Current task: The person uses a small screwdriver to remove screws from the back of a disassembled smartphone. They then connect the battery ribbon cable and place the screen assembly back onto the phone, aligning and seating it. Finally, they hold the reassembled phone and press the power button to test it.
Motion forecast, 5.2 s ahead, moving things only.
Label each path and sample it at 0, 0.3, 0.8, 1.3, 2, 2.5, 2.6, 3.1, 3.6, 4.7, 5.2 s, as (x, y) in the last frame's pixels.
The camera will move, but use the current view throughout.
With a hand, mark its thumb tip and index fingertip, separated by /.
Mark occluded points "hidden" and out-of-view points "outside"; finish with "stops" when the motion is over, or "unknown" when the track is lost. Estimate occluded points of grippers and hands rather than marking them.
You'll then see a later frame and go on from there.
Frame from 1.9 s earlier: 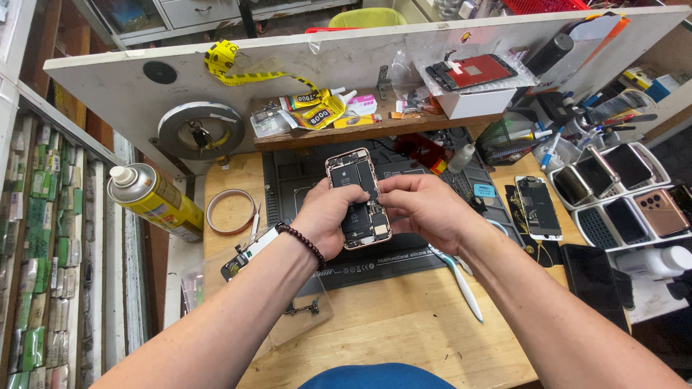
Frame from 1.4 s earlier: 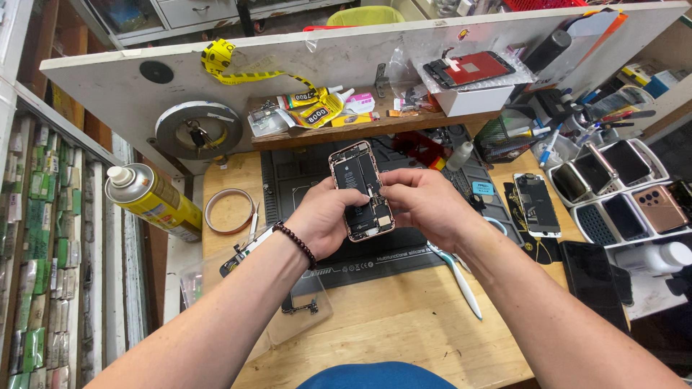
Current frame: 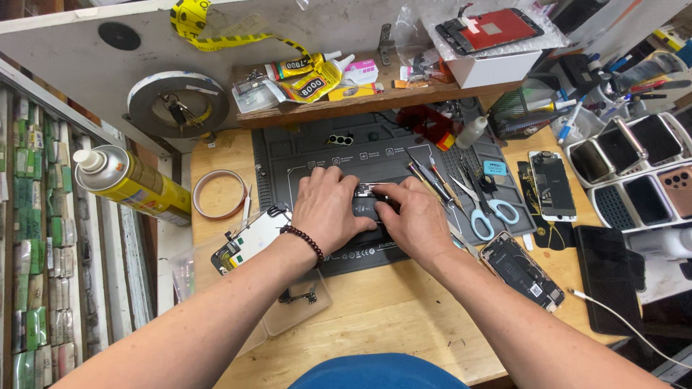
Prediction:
left hand: (371, 228)/(353, 189) (378, 231)/(353, 191) (377, 229)/(353, 191) (377, 229)/(353, 190) (365, 191)/(362, 185) stops
right hand: (378, 206)/(376, 189) (411, 183)/(412, 173) (472, 170)/(470, 158) (465, 167)/(475, 160) (394, 204)/(390, 193) stops

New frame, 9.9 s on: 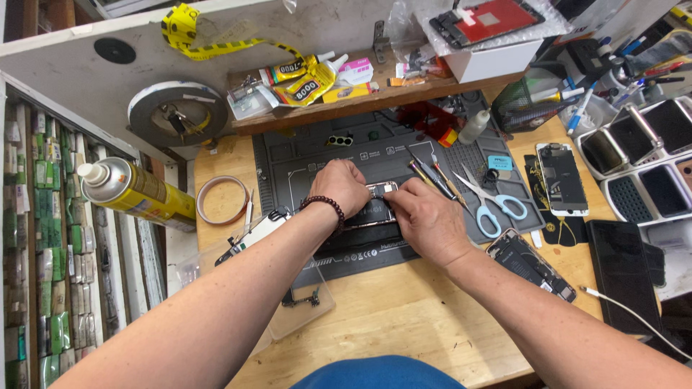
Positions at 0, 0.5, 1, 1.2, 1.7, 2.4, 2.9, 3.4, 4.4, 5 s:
opened smartphone body with exposed battery: (369, 206) (368, 206) (366, 206) (365, 206) (367, 206) (362, 204) (362, 207) (360, 206) (363, 217) (339, 212)
left hand: (365, 192)/(361, 187) (365, 194)/(362, 189) (355, 188)/(362, 186) (355, 189)/(362, 184) (359, 189)/(363, 185) (345, 227)/(346, 220) (319, 243)/(322, 239) (328, 241)/(328, 234) (272, 266)/(248, 219) (265, 249)/(242, 202)
right hand: (393, 205)/(388, 196) (394, 205)/(389, 198) (394, 204)/(392, 198) (393, 204)/(390, 198) (393, 203)/(390, 197) (423, 174)/(427, 157) (382, 229)/(377, 174) (376, 227)/(385, 175) (369, 231)/(376, 175) (400, 178)/(406, 155)

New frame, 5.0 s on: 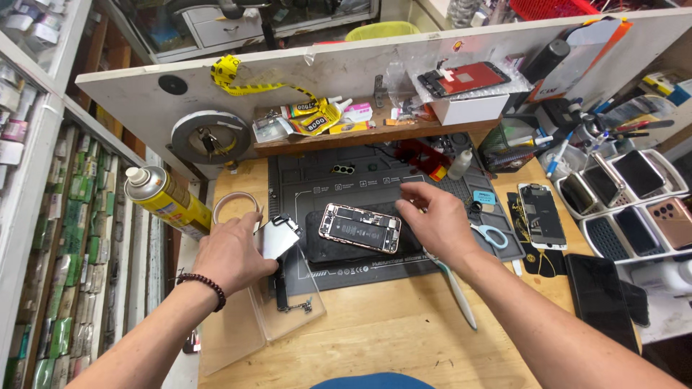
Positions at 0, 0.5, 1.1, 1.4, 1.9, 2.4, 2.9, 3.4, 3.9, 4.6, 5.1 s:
phone screen assembly with silver backing and yellow strip: (267, 243) (326, 251) (361, 248) (362, 233) (367, 233) (381, 223) (380, 216) (319, 202) (324, 203) (359, 193) (361, 192)
left hand: (269, 262)/(254, 218) (327, 279)/(325, 209) (331, 244)/(336, 230) (334, 248)/(339, 229) (344, 245)/(345, 241) (351, 242)/(353, 231) (347, 226)/(349, 216) (307, 203)/(308, 199) (307, 200)/(309, 195) (349, 197)/(350, 177) (350, 199)/(352, 177)
right hand: (397, 206)/(404, 187) (353, 234)/(350, 219) (386, 220)/(381, 212) (388, 206)/(380, 201) (371, 228)/(368, 225) (389, 212)/(382, 212) (386, 207)/(379, 202) (392, 219)/(407, 176) (393, 236)/(393, 189) (404, 212)/(400, 203) (402, 217)/(392, 208)

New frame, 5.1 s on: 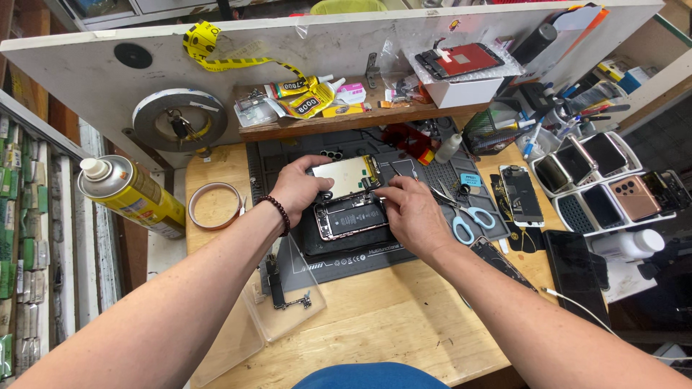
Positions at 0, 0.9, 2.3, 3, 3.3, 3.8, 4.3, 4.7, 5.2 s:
left hand: (333, 185)/(333, 162) (334, 185)/(334, 163) (334, 186)/(334, 164) (335, 186)/(326, 152) (335, 189)/(333, 171) (336, 190)/(335, 174) stops
right hand: (389, 202)/(379, 194) (389, 208)/(372, 196) (382, 212)/(372, 198) (369, 198)/(367, 191) (376, 199)/(373, 195) (377, 208)/(372, 201) (381, 217)/(373, 202) stops

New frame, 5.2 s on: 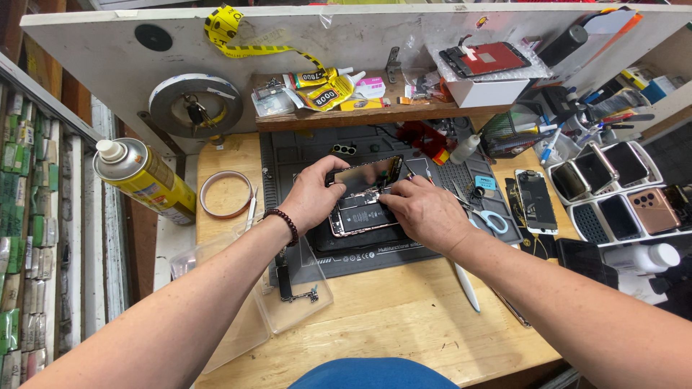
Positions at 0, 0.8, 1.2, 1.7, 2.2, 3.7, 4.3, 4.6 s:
left hand: (343, 188)/(347, 172) (343, 190)/(346, 175) (342, 189)/(346, 173) (340, 180)/(349, 172) (340, 176)/(350, 172) (342, 180)/(357, 175) (343, 185)/(359, 176) (342, 188)/(362, 180)
right hand: (396, 213)/(384, 199) (397, 211)/(384, 204) (392, 210)/(386, 195) (388, 208)/(384, 196) (347, 206)/(344, 198) (354, 208)/(347, 199) (354, 212)/(343, 203) (359, 214)/(344, 205)

